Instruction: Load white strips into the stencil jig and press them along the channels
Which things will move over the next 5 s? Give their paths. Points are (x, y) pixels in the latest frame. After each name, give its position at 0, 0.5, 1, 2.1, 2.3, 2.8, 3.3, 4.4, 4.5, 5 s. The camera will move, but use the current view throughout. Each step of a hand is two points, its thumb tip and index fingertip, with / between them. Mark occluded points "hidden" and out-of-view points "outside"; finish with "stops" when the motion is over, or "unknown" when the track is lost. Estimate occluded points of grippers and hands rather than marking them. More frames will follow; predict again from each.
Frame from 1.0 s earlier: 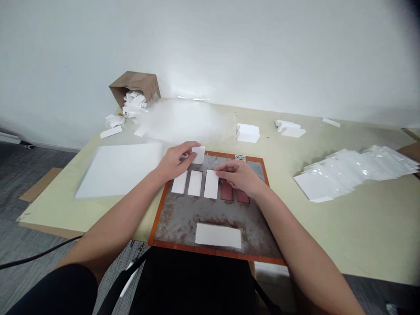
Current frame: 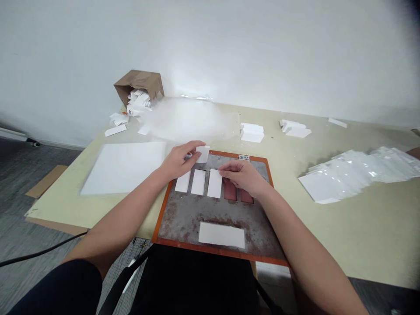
right hand: (219, 172)/(218, 173) (221, 173)/(217, 174) (221, 174)/(216, 176) (216, 182)/(216, 181) (216, 182)/(217, 181) stops

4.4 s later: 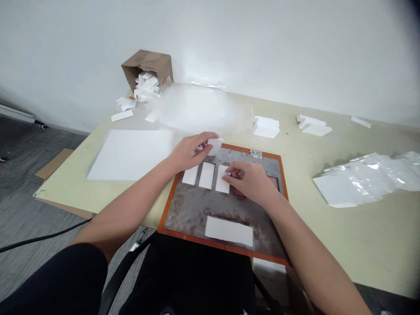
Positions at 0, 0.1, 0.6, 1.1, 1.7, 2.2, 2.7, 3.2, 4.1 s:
white strip: hidden hidden hidden hidden hidden (236, 157) (240, 150) (245, 154) (244, 181)
white strip: (213, 147) (213, 147) (214, 147) (214, 147) (224, 155) (222, 152) (218, 148) stops
left hand: (210, 146)/(218, 138) (210, 146)/(218, 138) (210, 146)/(218, 139) (210, 146)/(218, 139) (219, 154)/(227, 147) (222, 160)/(227, 146) (213, 146)/(221, 140) stops
right hand: (225, 176)/(227, 177) (225, 176)/(227, 177) (224, 176)/(228, 178) (225, 177)/(227, 178) (240, 158)/(235, 147) (236, 160)/(231, 151) (252, 150)/(252, 151) (256, 150)/(255, 151) (249, 172)/(252, 173)

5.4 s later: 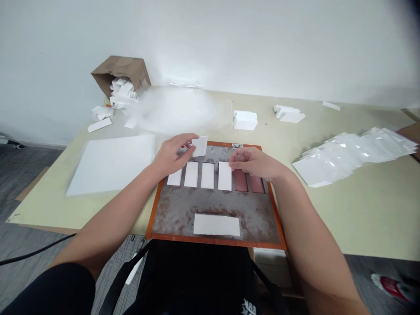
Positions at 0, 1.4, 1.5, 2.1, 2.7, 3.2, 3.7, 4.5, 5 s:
white strip: hidden hidden hidden hidden (209, 157) (228, 150) (238, 148) (243, 177) (242, 177)
white strip: (199, 146) (199, 147) (199, 147) (204, 153) (205, 149) (201, 151) (197, 149) stops
left hand: (193, 148)/(198, 140) (193, 148)/(199, 140) (193, 147)/(199, 140) (200, 155)/(206, 148) (199, 152)/(204, 146) (197, 147)/(199, 149) (193, 144)/(196, 145) stops
right hand: (229, 166)/(232, 167) (228, 169)/(230, 166) (226, 169)/(230, 166) (220, 157)/(209, 147) (219, 154)/(217, 157) (238, 146)/(239, 147) (249, 142)/(252, 144) (245, 167)/(248, 166) (245, 167)/(246, 167)

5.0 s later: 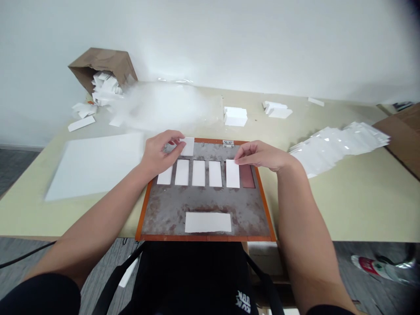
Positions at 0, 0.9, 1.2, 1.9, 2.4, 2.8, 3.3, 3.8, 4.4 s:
white strip: (186, 146) (186, 146) (186, 146) (192, 150) (200, 154) (221, 144) (241, 145) (249, 173) (248, 174)
left hand: (182, 143)/(183, 141) (182, 143)/(183, 141) (182, 144)/(183, 141) (188, 147)/(187, 141) (197, 157)/(198, 151) (193, 154)/(196, 147) (188, 151)/(191, 148) (189, 152)/(192, 153) (189, 152)/(192, 154)
right hand: (235, 163)/(237, 163) (232, 166)/(235, 165) (232, 166)/(234, 165) (222, 151)/(222, 150) (207, 157)/(205, 158) (231, 141)/(233, 143) (250, 139)/(253, 135) (253, 163)/(251, 162) (251, 165)/(249, 163)

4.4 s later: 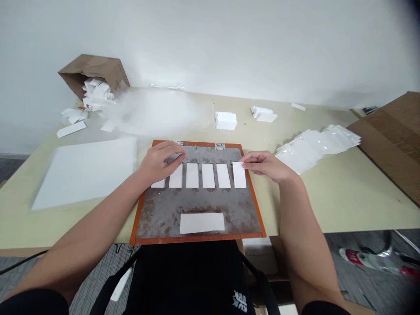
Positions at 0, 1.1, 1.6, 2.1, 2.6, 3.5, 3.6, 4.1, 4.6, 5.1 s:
left hand: (183, 155)/(185, 157) (182, 154)/(185, 156) (182, 155)/(185, 156) (183, 155)/(186, 157) (183, 154)/(186, 157) (181, 155)/(185, 156) (181, 155)/(185, 156) (181, 158)/(185, 156) (178, 155)/(182, 154) (175, 151)/(178, 152)
right hand: (241, 166)/(240, 165) (239, 169)/(238, 165) (237, 176)/(238, 170) (237, 176)/(238, 170) (236, 176)/(239, 170) (240, 174)/(237, 171) (242, 174)/(237, 171) (242, 179)/(237, 172) (241, 182)/(236, 177) (224, 197)/(223, 190)

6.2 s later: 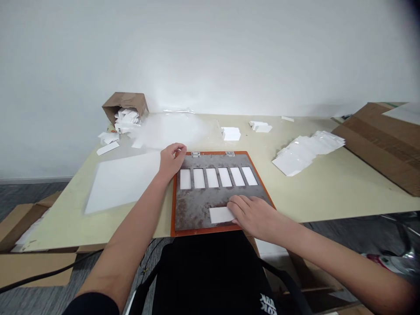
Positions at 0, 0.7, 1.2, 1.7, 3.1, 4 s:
hinged metal stencil plate: (220, 192) (220, 156) (217, 134) (216, 121) (209, 126) (209, 126)
left hand: (185, 149)/(187, 150) (170, 140)/(181, 147) (171, 139)/(181, 142) (175, 138)/(176, 136) unknown
right hand: (233, 216)/(233, 208) (246, 154)/(245, 158) unknown

